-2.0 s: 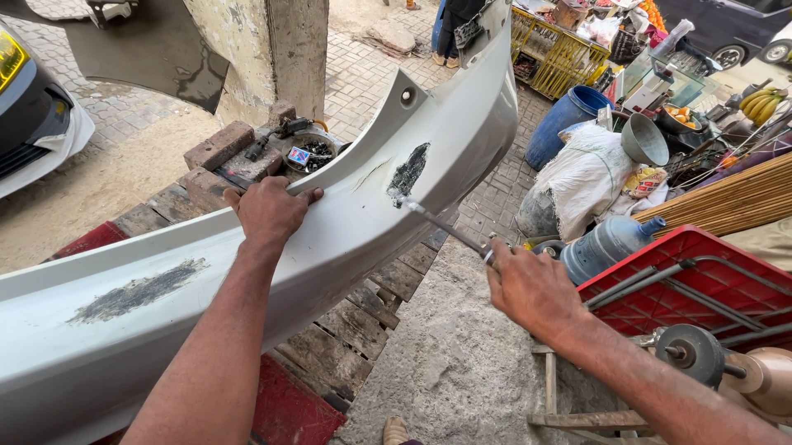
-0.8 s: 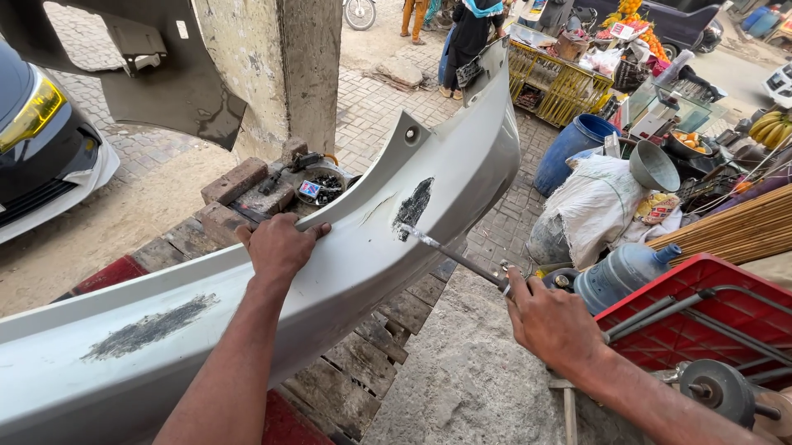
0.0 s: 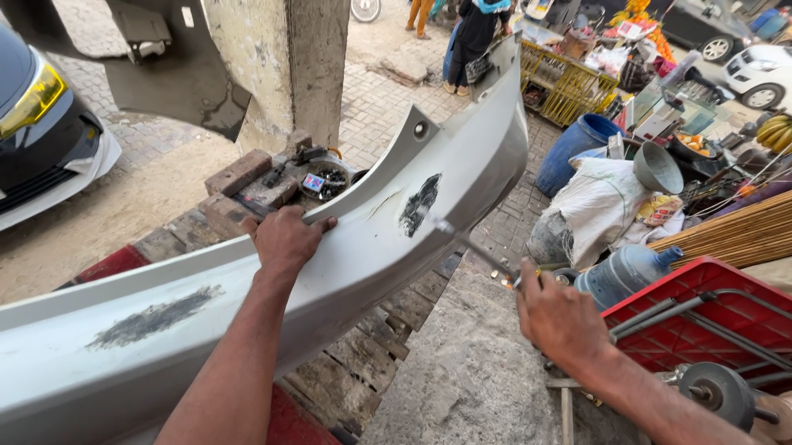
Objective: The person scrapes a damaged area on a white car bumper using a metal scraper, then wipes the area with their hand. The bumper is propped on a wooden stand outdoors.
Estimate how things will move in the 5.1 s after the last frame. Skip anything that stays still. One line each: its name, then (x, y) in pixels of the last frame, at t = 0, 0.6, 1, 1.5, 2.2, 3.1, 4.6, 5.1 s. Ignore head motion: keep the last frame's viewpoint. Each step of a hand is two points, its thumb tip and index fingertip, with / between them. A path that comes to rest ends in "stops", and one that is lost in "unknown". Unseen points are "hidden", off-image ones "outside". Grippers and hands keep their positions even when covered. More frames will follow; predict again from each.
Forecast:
metal rod scraper with pale tip: (474, 247) (478, 234) (454, 267) (458, 244) (457, 245) (470, 240) (479, 218) (479, 212)
right hand: (517, 293)/(525, 258) (514, 290)/(525, 260) (497, 320)/(506, 283) (505, 300)/(512, 269) (498, 296)/(505, 268) (522, 285)/(521, 261) (536, 238)/(535, 224) (537, 243)/(536, 227)

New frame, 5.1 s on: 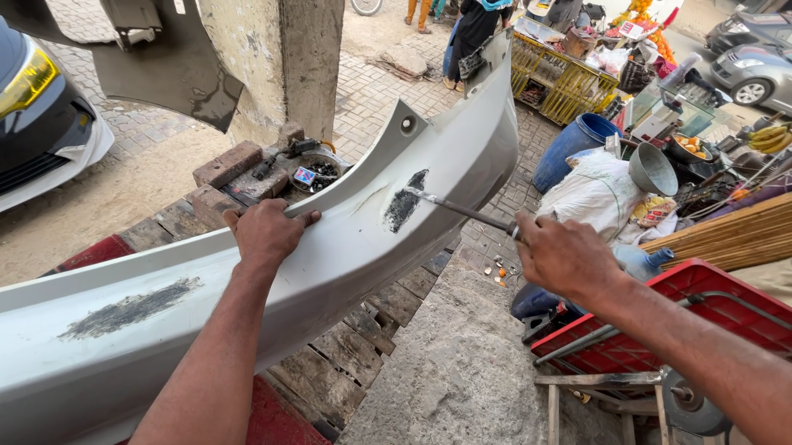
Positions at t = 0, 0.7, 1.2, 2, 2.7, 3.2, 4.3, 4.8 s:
metal rod scraper with pale tip: (465, 211) (471, 209) (468, 222) (459, 238) (459, 228) (460, 225) (453, 240) (470, 219)
right hand: (521, 244)/(522, 228) (524, 251)/(527, 226) (519, 262)/(524, 243) (504, 291)/(511, 261) (496, 270)/(507, 252) (500, 272)/(510, 256) (490, 286)/(503, 278) (509, 269)/(518, 244)

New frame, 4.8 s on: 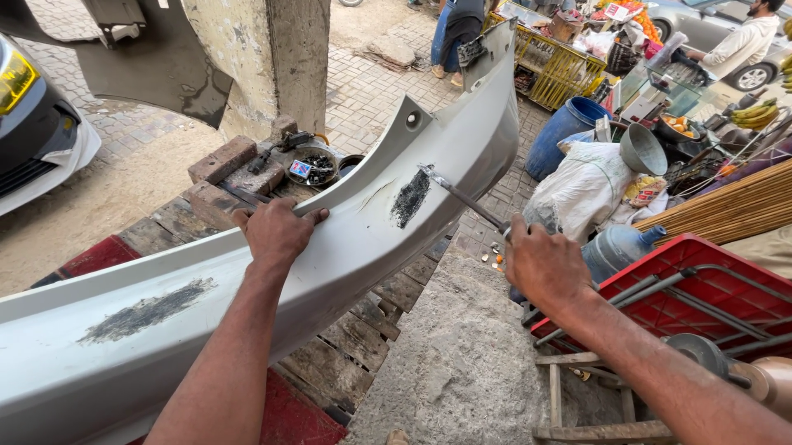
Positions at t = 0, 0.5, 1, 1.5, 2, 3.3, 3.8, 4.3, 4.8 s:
metal rod scraper with pale tip: (469, 203) (478, 228) (455, 231) (450, 221) (445, 230) (444, 237) (449, 221) (460, 214) (465, 205)
right hand: (510, 250)/(517, 225) (514, 271)/(521, 246) (500, 280)/(506, 251) (497, 274)/(504, 242) (484, 280)/(494, 251) (492, 286)/(495, 253) (492, 271)/(499, 242) (499, 270)/(507, 242) (493, 253)/(506, 230)

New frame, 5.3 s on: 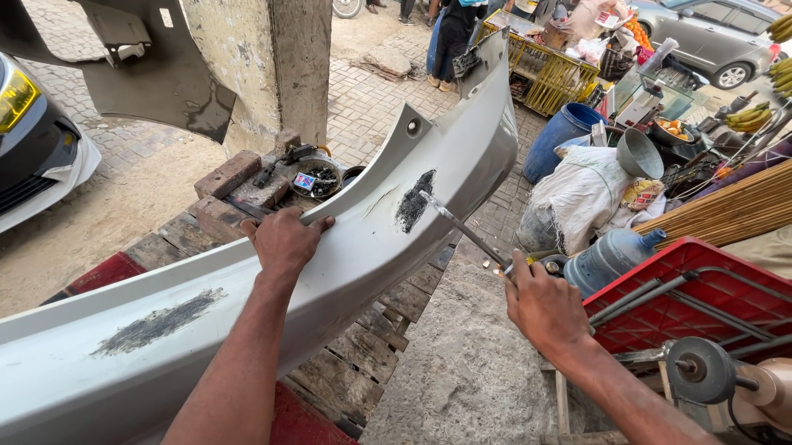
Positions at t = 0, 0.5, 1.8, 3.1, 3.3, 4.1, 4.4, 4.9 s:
metal rod scraper with pale tip: (469, 234) (471, 243) (279, 195) hidden hidden hidden hidden hidden
flat dark metal file: hidden hidden hidden hidden hidden (315, 156) (369, 196) (447, 236)
left hand: (337, 218)/(307, 221) (338, 222)/(309, 221) (337, 218)/(311, 229) (344, 217)/(321, 226) (348, 223)/(324, 233) (344, 241)/(309, 221) (351, 256)/(312, 227) (335, 237)/(312, 219)
right hand: (509, 284)/(517, 255) (506, 293)/(510, 267) (315, 202)/(313, 204) (303, 239)/(311, 234) (301, 229)/(299, 227) (340, 181)/(349, 190) (381, 222)/(391, 228) (462, 269)/(471, 276)

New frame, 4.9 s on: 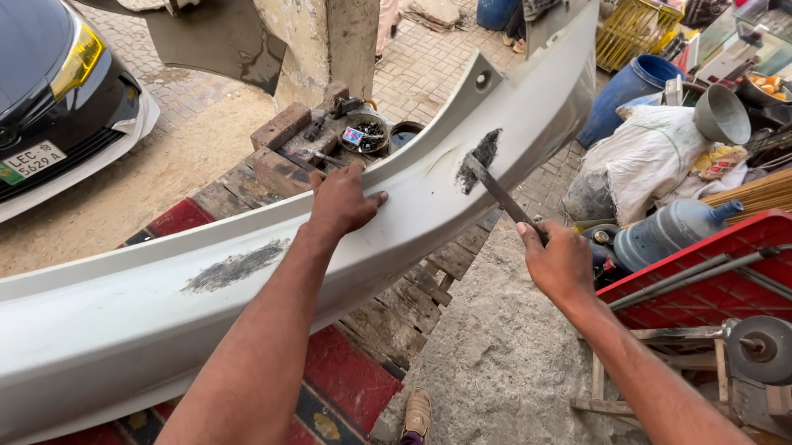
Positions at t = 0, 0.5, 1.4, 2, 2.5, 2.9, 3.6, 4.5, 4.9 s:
flat dark metal file: (501, 197) (495, 200) (478, 187) (482, 181) (483, 182) (473, 191) (475, 191) (473, 184) (459, 192)
right hand: (516, 231)/(523, 239) (505, 234)/(512, 237) (488, 218)/(498, 232) (496, 216)/(508, 227) (491, 218)/(501, 229) (488, 223)/(499, 233) (494, 224)/(501, 233) (488, 220)/(499, 230) (474, 227)/(485, 240)

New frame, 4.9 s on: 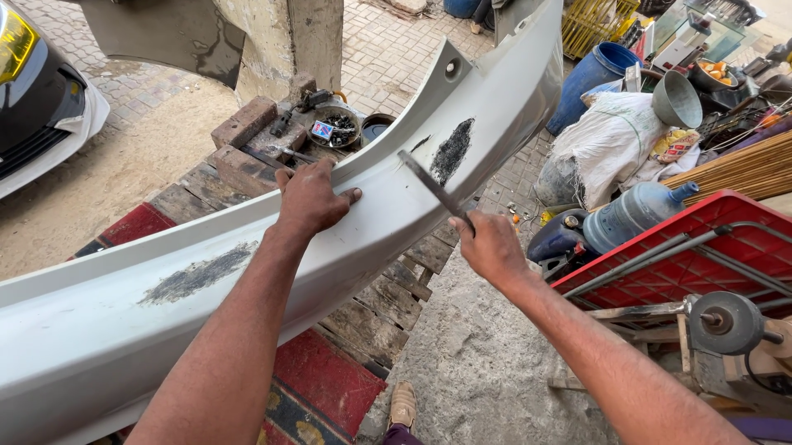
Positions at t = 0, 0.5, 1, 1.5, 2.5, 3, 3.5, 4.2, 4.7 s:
flat dark metal file: (434, 188) (431, 197) (468, 176) (460, 184) (399, 89) (297, 144) hidden hidden hidden
left hand: (360, 192)/(334, 166) (363, 198)/(336, 173) (363, 197)/(336, 178) (361, 197)/(335, 176) (358, 192)/(332, 168) (346, 170)/(319, 151) (352, 174)/(324, 158) (362, 190)/(334, 176) (361, 194)/(336, 178)
right hand: (451, 223)/(462, 235) (451, 229)/(455, 247) (481, 207)/(492, 218) (478, 217)/(490, 220) (434, 112)/(438, 111) (313, 139)/(320, 129) (310, 168)/(330, 160) (342, 180)/(343, 180) (323, 175)/(326, 173)

